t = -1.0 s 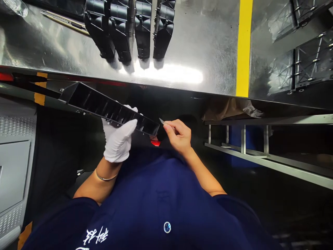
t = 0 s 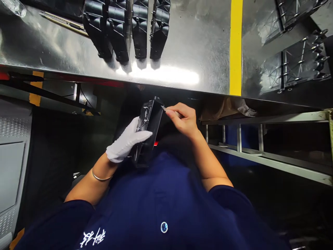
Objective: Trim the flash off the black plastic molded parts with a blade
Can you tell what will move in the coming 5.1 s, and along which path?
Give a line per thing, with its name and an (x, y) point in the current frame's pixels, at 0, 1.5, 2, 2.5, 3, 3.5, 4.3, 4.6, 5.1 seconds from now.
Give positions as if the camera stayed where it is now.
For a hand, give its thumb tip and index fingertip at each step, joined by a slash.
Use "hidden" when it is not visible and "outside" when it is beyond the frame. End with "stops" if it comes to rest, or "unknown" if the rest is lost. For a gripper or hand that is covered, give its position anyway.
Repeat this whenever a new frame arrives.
slim metal trimming blade: (165, 109) (167, 112) (172, 113) (174, 125) (174, 133) (174, 132) (170, 129) (174, 128) (173, 134)
right hand: (167, 111)/(166, 114) (171, 115)/(166, 118) (177, 117)/(170, 118) (166, 133)/(175, 128) (165, 139)/(179, 135) (165, 137)/(179, 134) (172, 128)/(172, 133) (177, 128)/(174, 132) (174, 135)/(175, 141)

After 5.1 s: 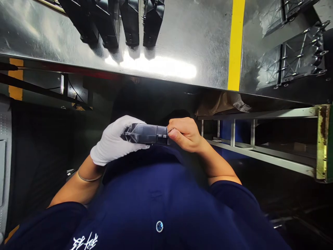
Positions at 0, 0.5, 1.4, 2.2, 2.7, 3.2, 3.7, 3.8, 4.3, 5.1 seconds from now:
black plastic molded part: (146, 134) (137, 133) (137, 142) (140, 139) (139, 146) (136, 141) (138, 138) (138, 138) (147, 99) (135, 116)
slim metal trimming blade: (168, 131) (164, 129) (161, 141) (164, 138) (157, 148) (161, 140) (166, 138) (171, 127) (176, 127) (169, 108)
left hand: (150, 144)/(145, 129) (136, 131)/(137, 126) (140, 141)/(144, 136) (142, 139)/(146, 136) (138, 153)/(143, 138) (139, 139)/(143, 136) (142, 142)/(142, 132) (145, 143)/(144, 132) (130, 116)/(123, 100) (137, 110)/(143, 111)
right hand: (169, 133)/(171, 139) (157, 143)/(159, 134) (153, 155)/(166, 141) (155, 150)/(165, 139) (154, 170)/(165, 151) (152, 151)/(164, 142) (160, 154)/(168, 141) (157, 144)/(160, 132) (175, 105)/(171, 106) (172, 112)/(163, 112)

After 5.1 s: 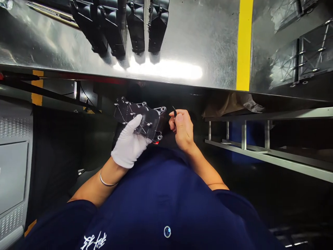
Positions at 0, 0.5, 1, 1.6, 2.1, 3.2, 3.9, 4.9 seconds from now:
black plastic molded part: (140, 119) (142, 122) (143, 121) (144, 127) (141, 121) (137, 122) (140, 124) (145, 123)
slim metal trimming blade: (174, 111) (167, 118) (172, 119) (175, 107) (170, 123) (168, 128) (174, 144) (178, 133)
left hand: (142, 114)/(149, 115) (144, 118)/(150, 116) (144, 123)/(148, 121) (148, 129)/(153, 123) (144, 123)/(147, 119) (144, 130)/(147, 125) (144, 130)/(145, 131) (147, 125)/(151, 124)
right hand: (177, 115)/(168, 115) (168, 122)/(167, 122) (173, 119)/(171, 121) (176, 113)/(174, 118) (172, 128)/(170, 129) (175, 128)/(166, 133) (160, 161)/(174, 146) (171, 145)/(175, 135)

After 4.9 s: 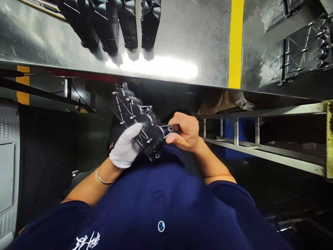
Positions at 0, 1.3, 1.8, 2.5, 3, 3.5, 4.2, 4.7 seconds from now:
black plastic molded part: (139, 121) (136, 119) (135, 120) (148, 126) (160, 123) (158, 121) (127, 111) (134, 118)
slim metal trimming blade: (172, 130) (170, 128) (168, 131) (173, 125) (189, 114) (210, 100) (166, 121) (158, 117)
left hand: (141, 123)/(146, 122) (138, 121)/(144, 120) (138, 122)/(145, 120) (145, 123)/(168, 128) (151, 119)/(165, 115) (149, 130)/(156, 142) (133, 110)/(134, 104) (136, 117)/(140, 106)
right hand: (165, 142)/(169, 132) (158, 137)/(165, 133) (160, 140)/(168, 138) (166, 111)/(163, 97) (161, 111)/(157, 105) (192, 112)/(183, 101) (161, 125)/(150, 119) (160, 117)/(161, 123)

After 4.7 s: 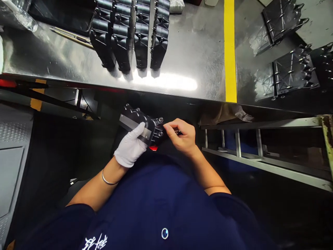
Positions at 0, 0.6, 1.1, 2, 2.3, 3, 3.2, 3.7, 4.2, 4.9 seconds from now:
black plastic molded part: (140, 126) (141, 130) (143, 130) (150, 137) (141, 126) (142, 128) (145, 128) (145, 129) (142, 130) (137, 129)
slim metal trimming blade: (163, 126) (165, 144) (166, 135) (171, 138) (173, 130) (163, 127) (166, 122) (167, 128) (165, 130) (162, 127)
left hand: (142, 125)/(146, 115) (148, 139)/(151, 129) (146, 130)/(151, 126) (148, 132)/(154, 132) (136, 123)/(137, 119) (141, 130)/(148, 120) (143, 129)/(151, 120) (140, 130)/(148, 119) (143, 131)/(149, 119) (143, 131)/(149, 120)
right hand: (165, 126)/(166, 131) (156, 161)/(169, 149) (161, 139)/(171, 140) (172, 138)/(180, 142) (175, 124)/(167, 136) (165, 125)/(162, 136) (169, 124)/(162, 130) (170, 131)/(165, 134) (169, 133)/(165, 138) (164, 129)/(159, 131)

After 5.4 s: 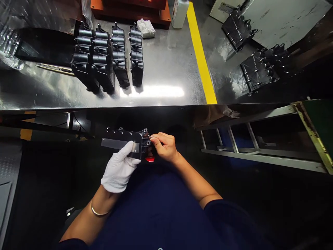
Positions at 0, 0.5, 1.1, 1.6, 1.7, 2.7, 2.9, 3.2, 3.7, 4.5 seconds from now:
black plastic molded part: (125, 144) (130, 153) (130, 147) (125, 146) (119, 145) (116, 145) stops
slim metal trimming blade: (149, 138) (167, 124) (154, 142) (157, 141) (153, 145) (163, 130) (154, 140) stops
left hand: (131, 146)/(137, 133) (132, 154)/(138, 138) (131, 149)/(134, 136) (133, 147)/(129, 137) (132, 147)/(127, 136) (133, 146)/(131, 141) (134, 145)/(131, 139) (135, 145)/(133, 140) (136, 145)/(132, 140) (137, 144)/(135, 140)
right hand: (151, 138)/(147, 141) (167, 123)/(162, 128) (155, 145)/(151, 148) (159, 143)/(155, 150) (157, 146)/(154, 155) (160, 135)/(162, 131) (157, 142)/(156, 144) (154, 143)/(153, 149) (153, 142)/(153, 148) (153, 142)/(155, 150)

